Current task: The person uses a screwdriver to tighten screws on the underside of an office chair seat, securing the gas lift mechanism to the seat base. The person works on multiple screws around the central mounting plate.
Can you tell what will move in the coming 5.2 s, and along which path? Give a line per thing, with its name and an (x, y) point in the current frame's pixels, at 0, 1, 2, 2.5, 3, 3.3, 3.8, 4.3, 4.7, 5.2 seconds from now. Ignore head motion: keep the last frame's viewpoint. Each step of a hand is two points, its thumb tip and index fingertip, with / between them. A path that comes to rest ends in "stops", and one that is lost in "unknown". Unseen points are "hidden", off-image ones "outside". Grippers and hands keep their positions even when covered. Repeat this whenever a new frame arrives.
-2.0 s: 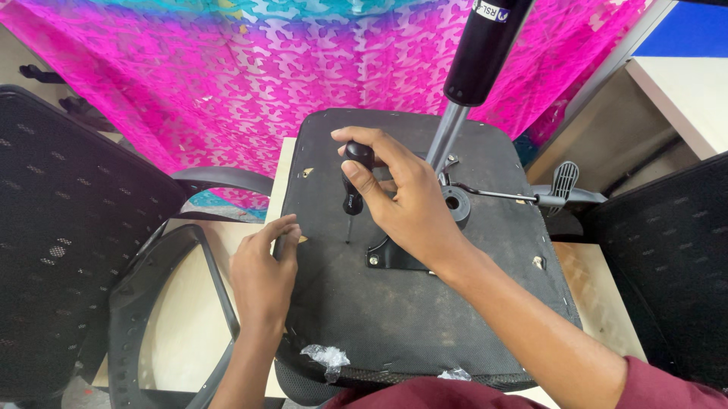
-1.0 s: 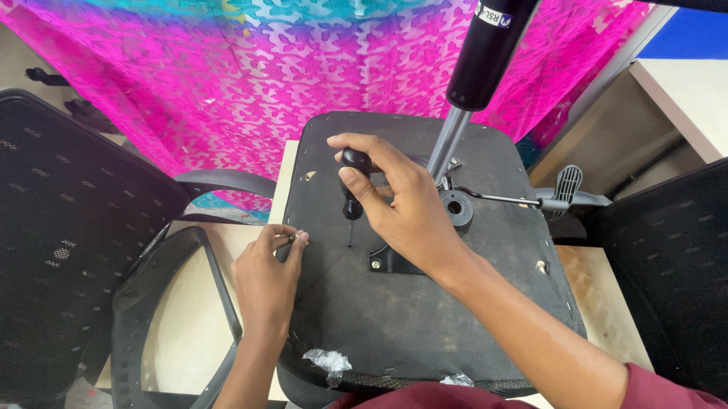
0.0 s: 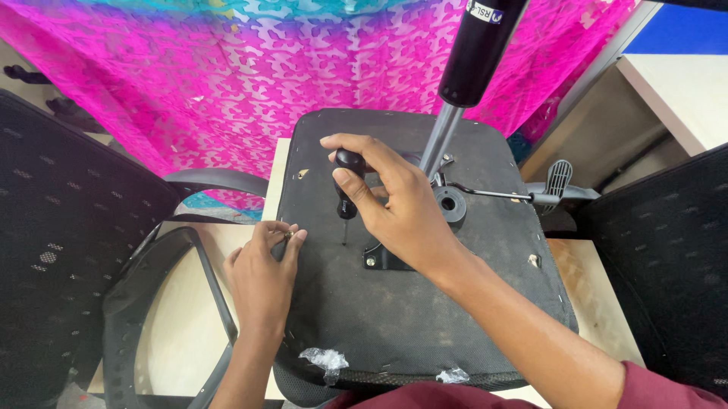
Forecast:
black-handled screwdriver: (347, 193) (311, 184) (290, 182) (280, 189) (274, 185) (270, 185) (281, 189) (273, 192) (282, 190) (280, 192)
left hand: (300, 233)/(283, 232) (294, 237)/(295, 228) stops
right hand: (336, 174)/(328, 142) (310, 174)/(309, 133) (283, 158)/(269, 104) (246, 176)/(244, 137) (263, 160)/(245, 112) (260, 158)/(231, 99) (252, 169)/(248, 136) (244, 172)/(234, 135) (255, 167)/(247, 126) (246, 167)/(238, 135)

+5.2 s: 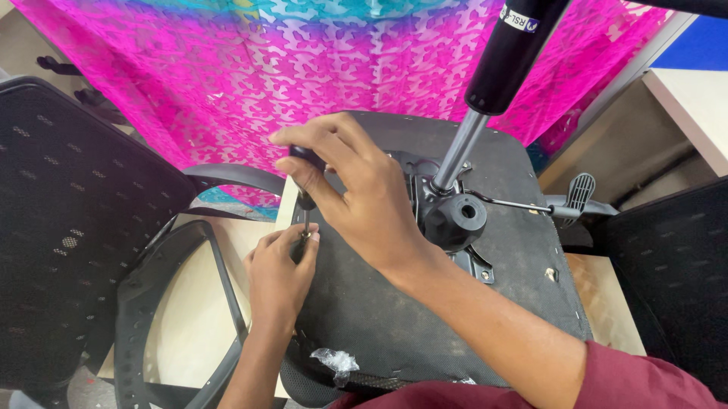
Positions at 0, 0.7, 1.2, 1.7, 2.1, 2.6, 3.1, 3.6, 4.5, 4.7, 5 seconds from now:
right hand: (274, 162)/(268, 131) (281, 172)/(270, 123) (276, 180)/(274, 142) (287, 165)/(273, 112) (276, 184)/(278, 145) (286, 168)/(270, 116) (280, 169)/(269, 127) (269, 186)/(268, 150) (270, 178)/(259, 134) (292, 167)/(268, 131) (277, 169)/(266, 131)

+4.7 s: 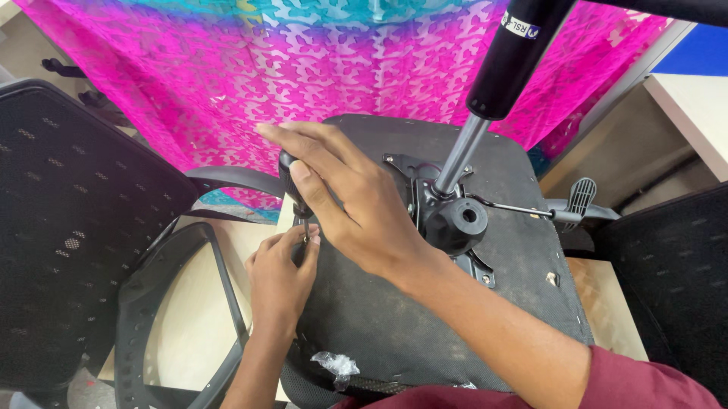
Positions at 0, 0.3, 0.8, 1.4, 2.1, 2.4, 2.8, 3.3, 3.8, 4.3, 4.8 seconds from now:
right hand: (295, 171)/(271, 135) (279, 173)/(270, 135) (270, 176)/(259, 138) (279, 173)/(262, 124) (279, 178)/(268, 138) (274, 177)/(261, 136) (281, 189)/(280, 147) (292, 170)/(276, 121) (282, 186)/(278, 151) (281, 172)/(264, 118) (274, 182)/(262, 139)

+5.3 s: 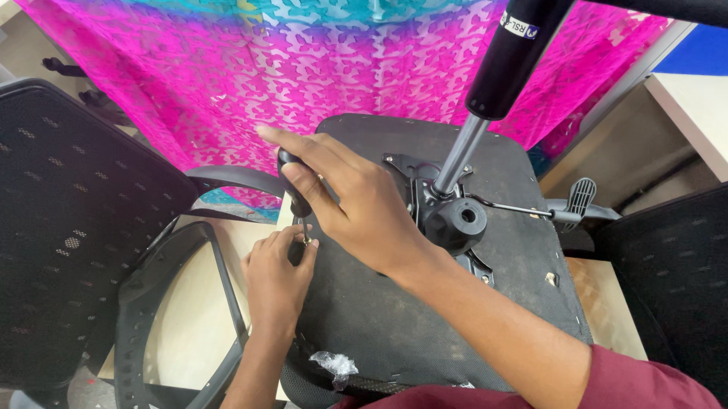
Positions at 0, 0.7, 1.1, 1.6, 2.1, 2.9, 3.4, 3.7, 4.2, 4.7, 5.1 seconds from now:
left hand: (315, 244)/(304, 231) (315, 242)/(304, 230) (315, 242)/(304, 229) (314, 242)/(304, 233) (314, 242)/(305, 231) (313, 243)/(304, 232) (313, 243)/(304, 233) (313, 246)/(303, 233) (325, 241)/(288, 209) (310, 210)/(290, 194) (308, 204)/(288, 179)
right hand: (284, 176)/(269, 129) (272, 186)/(263, 147) (274, 182)/(269, 150) (290, 170)/(276, 118) (275, 193)/(271, 151) (291, 173)/(273, 127) (271, 189)/(265, 155) (267, 181)/(260, 148) (291, 169)/(272, 122) (276, 175)/(263, 134) (275, 177)/(264, 149)

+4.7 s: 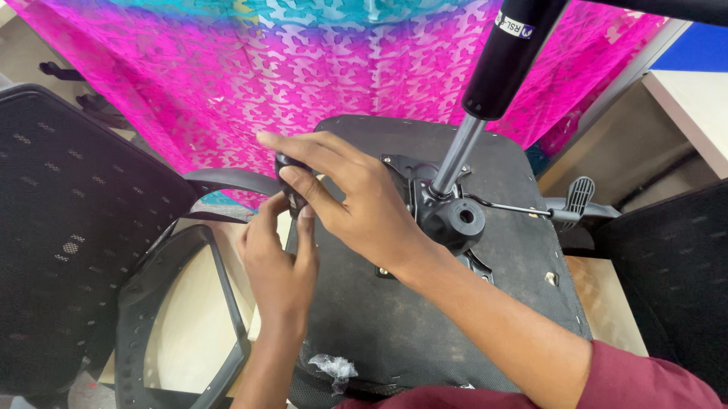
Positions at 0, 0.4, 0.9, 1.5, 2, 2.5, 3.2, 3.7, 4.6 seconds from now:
black-handled screwdriver: (292, 197) (292, 197) (300, 194) (295, 196) (301, 193) (302, 199) (307, 201) (306, 196) (303, 193)
left hand: (309, 211)/(290, 195) (308, 205)/(287, 180) (309, 215)/(283, 196) (318, 219)/(277, 189) (312, 210)/(292, 190) (320, 219)/(284, 188) (312, 214)/(295, 195) (316, 214)/(291, 200) (310, 209)/(293, 191)
right hand: (275, 176)/(262, 135) (274, 179)/(263, 151) (279, 191)/(273, 158) (274, 187)/(259, 144) (283, 173)/(269, 138) (284, 183)/(268, 144) (292, 192)/(273, 154) (293, 187)/(282, 155) (303, 171)/(278, 138)

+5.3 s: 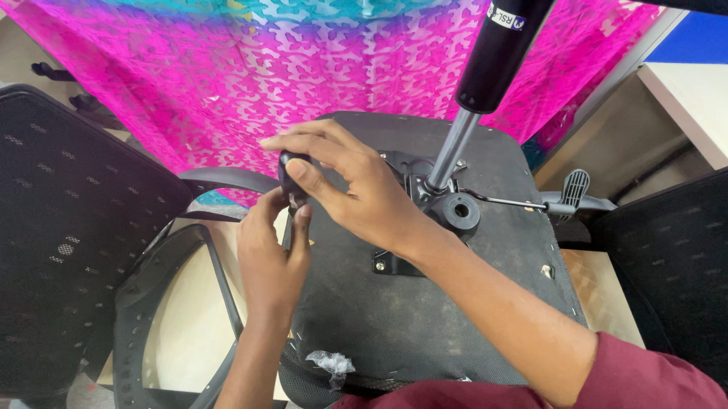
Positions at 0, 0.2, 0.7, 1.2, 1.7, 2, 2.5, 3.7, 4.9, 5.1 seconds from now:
black-handled screwdriver: (295, 193) (299, 195) (293, 193) (295, 199) (290, 193) (297, 193) (289, 194) (312, 178) (396, 147) (400, 145)
left hand: (306, 207)/(288, 193) (319, 217)/(282, 191) (304, 208)/(290, 191) (308, 211)/(277, 186) (304, 208)/(287, 191) (308, 208)/(289, 194) (308, 209)/(282, 192) (325, 205)/(285, 177) (421, 273)/(419, 256) (363, 229)/(366, 215)
right hand: (284, 171)/(263, 142) (279, 192)/(267, 159) (288, 178)/(264, 145) (278, 194)/(263, 157) (287, 180)/(266, 146) (283, 179)/(263, 148) (277, 178)/(261, 144) (292, 168)/(302, 139) (410, 123)/(423, 111) (404, 126)/(419, 110)

